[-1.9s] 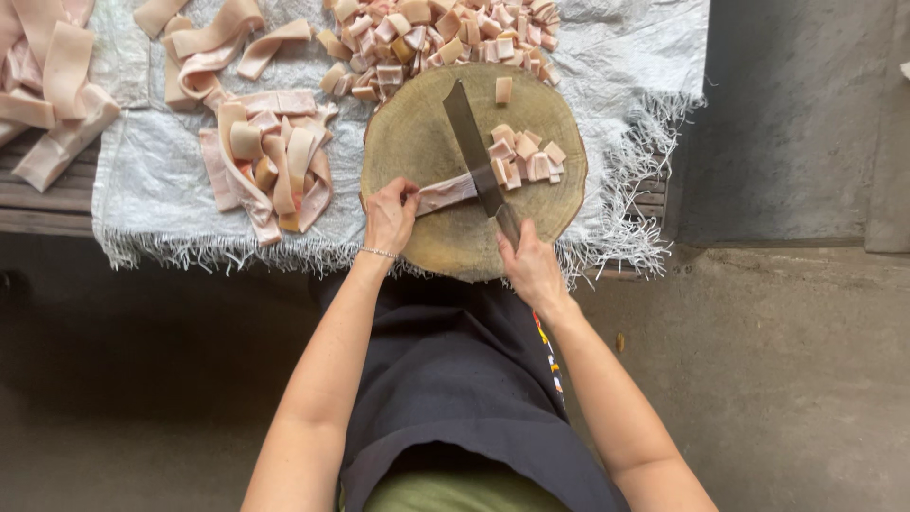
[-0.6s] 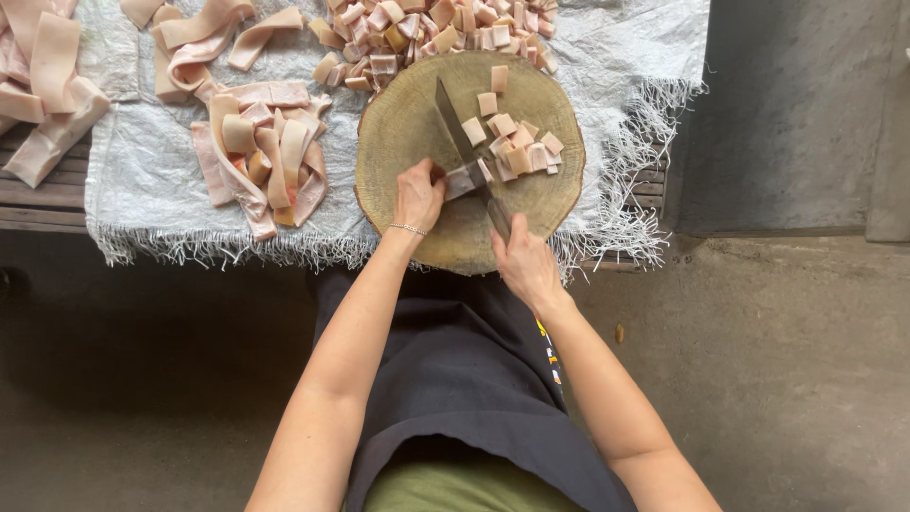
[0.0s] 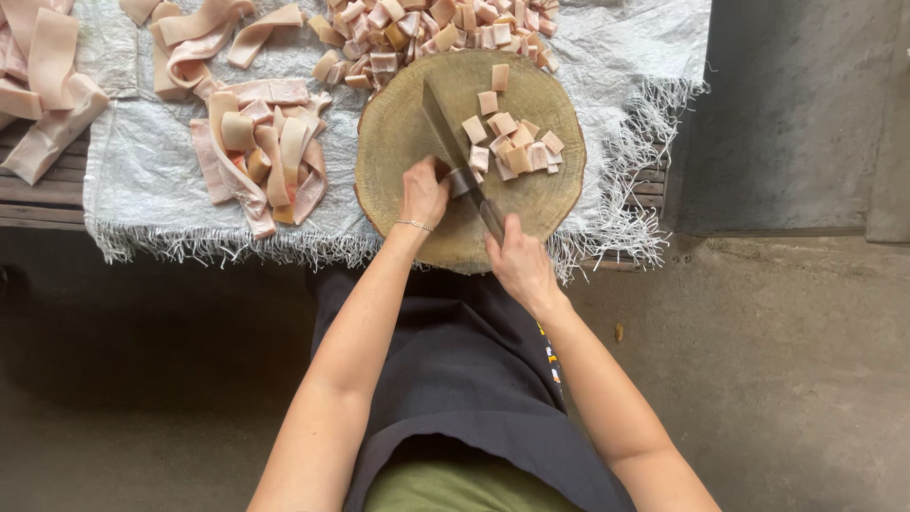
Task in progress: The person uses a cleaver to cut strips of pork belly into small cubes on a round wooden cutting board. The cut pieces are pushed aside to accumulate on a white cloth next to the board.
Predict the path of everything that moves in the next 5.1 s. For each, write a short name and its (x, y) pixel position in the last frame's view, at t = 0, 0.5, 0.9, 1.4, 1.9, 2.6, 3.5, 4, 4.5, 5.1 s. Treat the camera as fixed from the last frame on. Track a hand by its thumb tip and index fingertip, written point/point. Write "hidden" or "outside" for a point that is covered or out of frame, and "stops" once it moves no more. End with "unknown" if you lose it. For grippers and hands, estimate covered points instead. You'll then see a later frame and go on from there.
cleaver: (459, 159) (461, 148) (513, 161) (505, 148) (473, 130) (531, 101) (467, 155) (509, 92) (529, 92) (516, 91)
pork belly strip: hidden hidden (270, 161) (451, 181) (444, 185) (452, 186) (445, 192) (457, 181) (461, 175) (460, 173)
batch of pork belly cubes: (518, 146) (518, 146) (533, 163) (533, 153) stops
left hand: (447, 177)/(445, 172) (353, 153)/(347, 142) (277, 181)/(274, 173) (438, 187)/(433, 172) (417, 187)/(413, 177) (421, 190)/(420, 186) (414, 195)/(413, 189) (437, 184)/(432, 180) (440, 177)/(439, 171) (446, 175)/(444, 167)
right hand: (488, 228)/(507, 219) (495, 239)/(511, 232) (530, 234)/(544, 230) (522, 225)/(536, 223) (492, 219)/(509, 208) (528, 208)/(539, 205) (491, 230)/(512, 224) (515, 212)/(531, 204) (531, 205)/(544, 201) (520, 209)/(533, 203)

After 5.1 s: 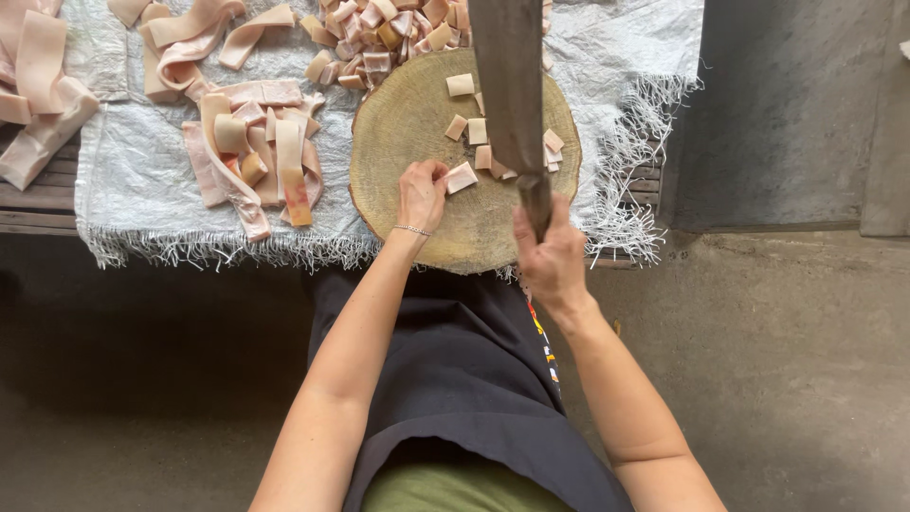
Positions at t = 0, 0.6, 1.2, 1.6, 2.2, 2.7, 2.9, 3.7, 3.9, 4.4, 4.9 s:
cleaver: (512, 97) (460, 160) (509, 147) (509, 147) (508, 142) (494, 104) (472, 151) (518, 96) (469, 151) (493, 96) (516, 99)
orange-tipped pork belly strip: (291, 171) (291, 171) (301, 169) (300, 175) (455, 191) (436, 200) (429, 200) (440, 190) (446, 188) (452, 187) (461, 184)
batch of pork belly cubes: (488, 142) (488, 142) (534, 151) stops
left hand: (443, 179)/(441, 172) (328, 161)/(313, 153) (304, 183)/(305, 183) (313, 182)/(318, 174) (421, 215)/(427, 185) (403, 206)/(398, 198) (402, 206)/(398, 198) (427, 197)/(424, 187) (429, 193)/(425, 183) (443, 189)/(437, 181) (445, 175)/(446, 170)
right hand: (517, 213)/(530, 207) (500, 248)/(515, 240) (523, 223)/(541, 221) (523, 226)/(541, 225) (522, 220)/(540, 218) (507, 221)/(524, 217) (498, 228)/(518, 223) (527, 209)/(537, 208) (490, 226)/(506, 214) (503, 222)/(521, 217) (529, 215)/(542, 208)

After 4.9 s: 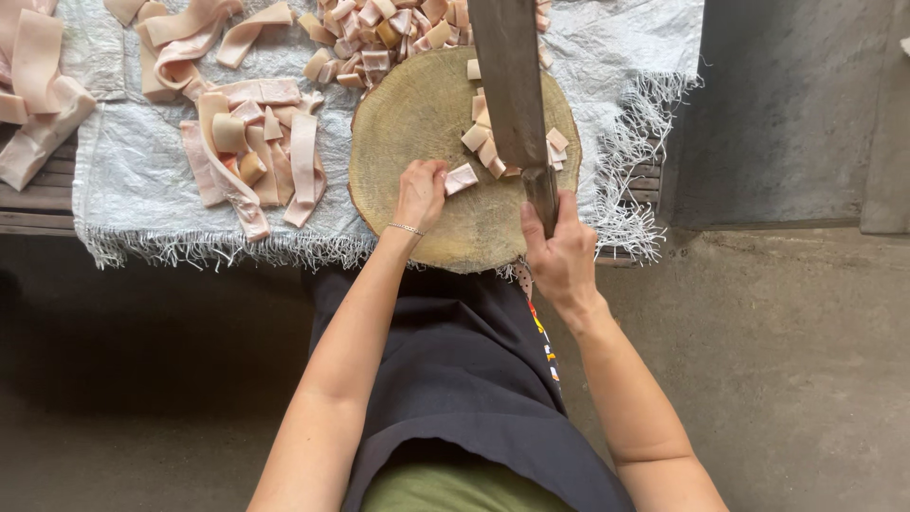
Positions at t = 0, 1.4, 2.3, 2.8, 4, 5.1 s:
cleaver: (512, 94) (500, 154) (469, 108) (515, 86) (532, 89) (487, 100)
pale pork belly strip: (303, 152) (301, 166) (436, 180) (440, 181) (451, 184) (456, 184)
left hand: (441, 171)/(443, 166) (296, 163)/(299, 162) (400, 190)/(395, 184) (407, 193)/(404, 187) (425, 190)/(420, 189) (436, 187)/(435, 184)
right hand: (526, 210)/(539, 203) (521, 231)/(537, 233) (492, 211)/(508, 211) (522, 195)/(536, 191) (524, 204)/(537, 204) (511, 210)/(527, 210)

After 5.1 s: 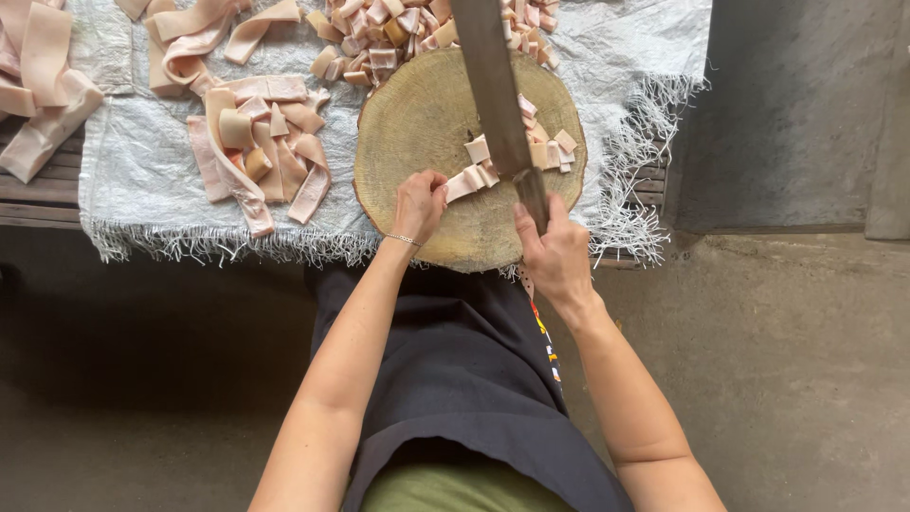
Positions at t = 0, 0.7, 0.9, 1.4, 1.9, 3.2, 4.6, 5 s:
cleaver: (495, 100) (489, 115) (469, 207) (503, 145) (504, 138) (525, 97) (472, 160) (509, 97)
pork belly strip: (314, 182) (314, 182) (314, 182) (315, 188) (469, 155) (449, 186) (451, 184) (453, 180)
left hand: (442, 186)/(440, 183) (426, 178)/(422, 164) (305, 173)/(294, 160) (322, 201)/(313, 201) (433, 176)/(433, 171) (414, 192)/(411, 186) (435, 181)/(435, 177) (435, 179)/(432, 166)
right hand: (517, 210)/(533, 210) (515, 222)/(527, 218) (521, 269)/(533, 255) (527, 218)/(545, 215) (527, 210)/(547, 210) (523, 212)/(537, 213) (496, 237)/(513, 235) (512, 217)/(528, 212)

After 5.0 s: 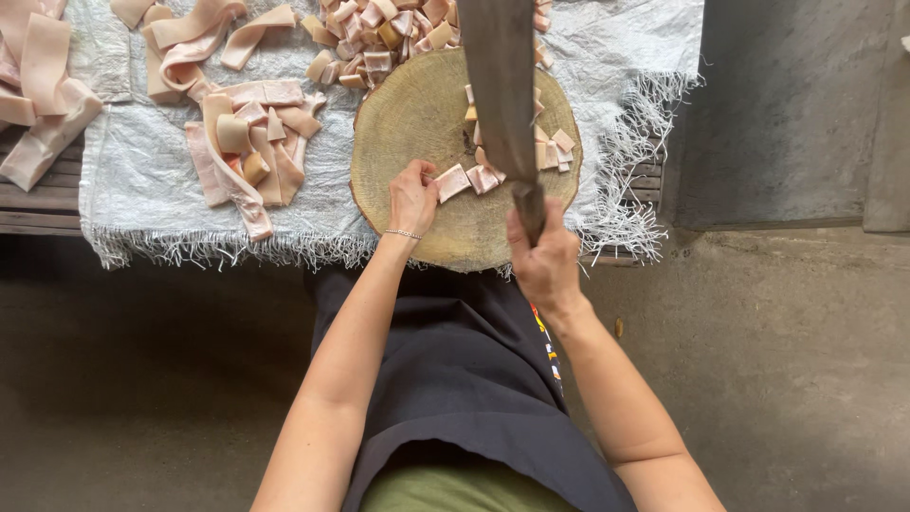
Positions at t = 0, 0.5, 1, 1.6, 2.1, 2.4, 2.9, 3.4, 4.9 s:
cleaver: (503, 100) (488, 119) (486, 185) (503, 156) (502, 151) (496, 129) (473, 153) (490, 104) (448, 163)
long pork belly strip: (220, 162) (220, 162) (225, 173) (200, 140) (439, 196) (429, 200) (420, 205) (437, 196) (427, 201)
left hand: (432, 182)/(430, 168) (425, 177)/(417, 156) (256, 207)/(225, 199) (214, 139)/(224, 141) (409, 201)/(402, 189) (391, 213)/(381, 204) (385, 213)/(377, 201) (400, 209)/(393, 199) (404, 208)/(396, 199)
right hand: (509, 218)/(525, 212) (511, 221)/(523, 219) (523, 250)/(538, 242) (526, 227)/(541, 230) (526, 224)/(542, 229) (521, 219)/(534, 216) (501, 224)/(519, 225) (504, 223)/(523, 221) (479, 236)/(501, 233)

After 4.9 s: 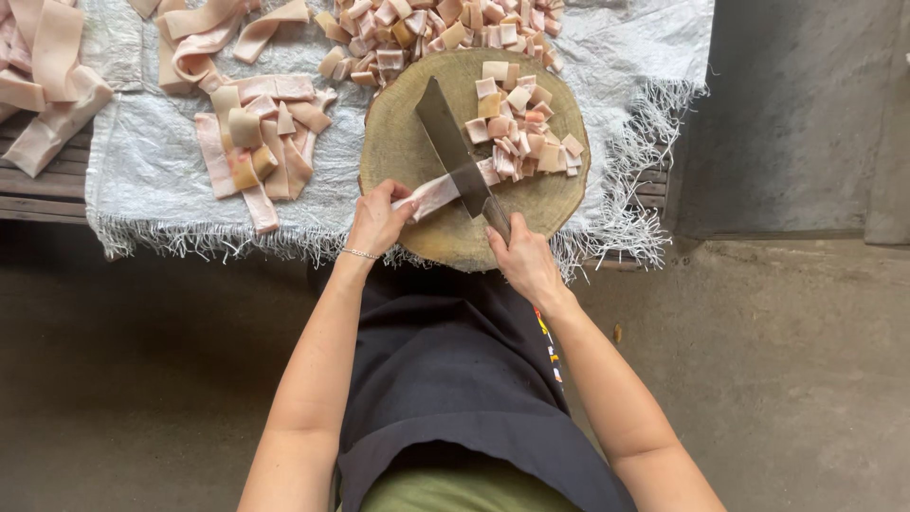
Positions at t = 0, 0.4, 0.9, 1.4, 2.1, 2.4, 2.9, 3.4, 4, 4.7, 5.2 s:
cleaver: (459, 156) (436, 133) (440, 146) (511, 134) (492, 142) (531, 87) (496, 127) (471, 139) (629, 114) (567, 120) (593, 9)
long pork belly strip: (439, 192) (426, 187) (398, 193) (480, 169) (465, 178) (471, 170) (470, 168) (463, 170) hidden hidden hidden
batch of pork belly cubes: (520, 125) (520, 125) (520, 125) (520, 125) (520, 125) (520, 125) (520, 125) (520, 125) (550, 114) (534, 100) outside
left hand: (414, 200)/(405, 191) (419, 203)/(410, 193) (391, 205)/(382, 192) (454, 179)/(450, 167) (448, 177)/(441, 170) (454, 172)/(445, 167) (455, 169)/(450, 163) (456, 169)/(452, 163) (511, 186)/(477, 145) (534, 171)/(524, 124) outside
right hand: (488, 229)/(509, 228) (458, 200)/(483, 180) (462, 215)/(483, 207) (533, 209)/(551, 210) (512, 218)/(531, 215) (542, 192)/(555, 193) (517, 211)/(532, 209) (499, 218)/(519, 213) (610, 203)/(623, 206) (548, 200)/(562, 201) (572, 87)/(574, 98)

